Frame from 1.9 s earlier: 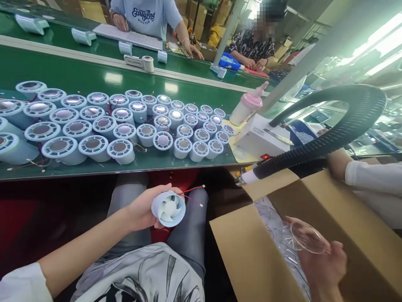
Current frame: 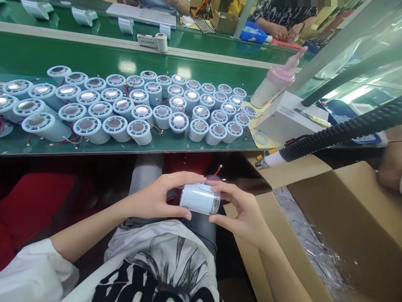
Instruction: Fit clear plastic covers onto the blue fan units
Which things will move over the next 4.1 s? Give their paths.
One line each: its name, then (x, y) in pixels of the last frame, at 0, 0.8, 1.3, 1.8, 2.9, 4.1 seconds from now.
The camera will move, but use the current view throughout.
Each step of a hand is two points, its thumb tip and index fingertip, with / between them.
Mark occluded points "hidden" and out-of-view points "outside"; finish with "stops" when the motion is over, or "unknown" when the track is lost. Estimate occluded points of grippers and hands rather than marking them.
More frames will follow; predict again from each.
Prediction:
light blue fan unit: (198, 199) (199, 201) (200, 203) (228, 174) hidden (213, 192)
clear plastic cover: (205, 200) (205, 202) (206, 204) (233, 178) outside hidden
left hand: (190, 220)/(206, 180) (188, 222)/(208, 183) (191, 222)/(211, 188) (226, 182)/(231, 152) unknown
right hand: (209, 217)/(211, 190) (217, 194)/(210, 192) (219, 180)/(206, 222) (236, 187)/(239, 174) outside (239, 213)/(237, 187)

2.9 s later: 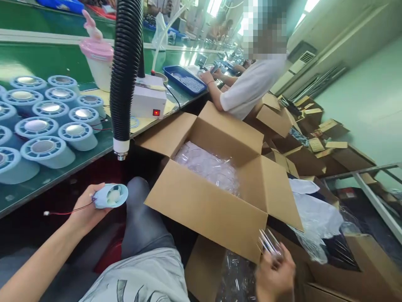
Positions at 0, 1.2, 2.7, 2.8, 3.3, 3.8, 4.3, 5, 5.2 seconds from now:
light blue fan unit: hidden (87, 238) (71, 252) (71, 253) (118, 181) (113, 192) (99, 209) (104, 225) (102, 232)
clear plastic cover: hidden (128, 214) (82, 245) (82, 246) (123, 182) (130, 189) (132, 197) (110, 222) (108, 229)
right hand: (262, 248)/(273, 240) (127, 230)/(114, 205) (86, 265)/(85, 227) (87, 263)/(86, 225) (124, 192)/(135, 178) (128, 197)/(132, 180) (133, 198)/(130, 183) (121, 244)/(113, 211) (119, 247)/(112, 215)

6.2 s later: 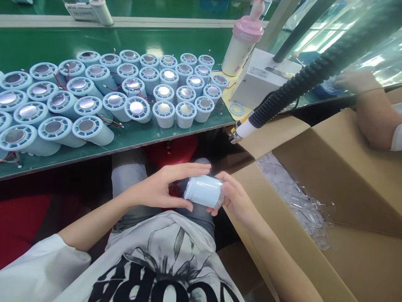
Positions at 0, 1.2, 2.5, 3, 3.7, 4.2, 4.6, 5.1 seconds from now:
light blue fan unit: (203, 191) (201, 189) (72, 32) stops
light blue fan unit: (92, 131) (92, 131) (92, 131) (90, 136) (159, 180) (170, 192) (170, 204) (179, 188)
clear plastic cover: (207, 192) (204, 190) (74, 36) stops
clear plastic cover: hidden hidden hidden hidden (212, 188) (196, 180) (195, 182) (185, 188)
left hand: (190, 211)/(212, 171) (192, 211)/(205, 169) outside/(52, 38) (105, 139)/(84, 137) (158, 161)/(172, 176) (174, 162)/(180, 184) (183, 183)/(185, 197) (181, 205)/(188, 174)
right hand: (221, 181)/(215, 186) (204, 211)/(208, 179) unknown

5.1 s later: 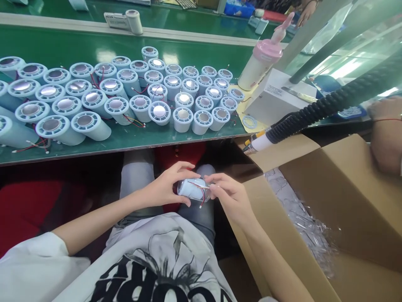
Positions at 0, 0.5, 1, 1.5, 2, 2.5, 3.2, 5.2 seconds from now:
light blue fan unit: (192, 190) (193, 192) (192, 190) (191, 193) (191, 200) (192, 201) (192, 202) hidden
clear plastic cover: (198, 190) (198, 193) (196, 191) (194, 194) (195, 202) (197, 202) (197, 204) hidden
left hand: (193, 207)/(201, 178) (194, 208)/(200, 177) (193, 202)/(200, 174) (190, 201)/(197, 178) (184, 222)/(202, 181) stops
right hand: (211, 184)/(210, 200) (199, 211)/(200, 190) (213, 197)/(218, 173) (203, 208)/(200, 189) (203, 218)/(205, 189) (205, 218)/(205, 188) (210, 200)/(205, 192) (285, 177)/(287, 176)

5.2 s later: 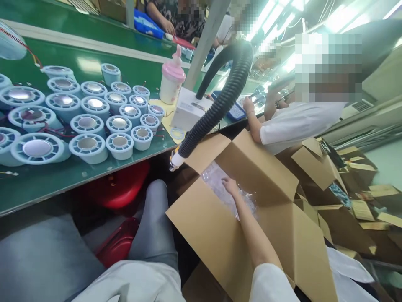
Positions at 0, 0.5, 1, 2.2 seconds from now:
light blue fan unit: (88, 148) (88, 148) (62, 167) (131, 227)
clear plastic cover: hidden hidden (209, 194) (116, 247)

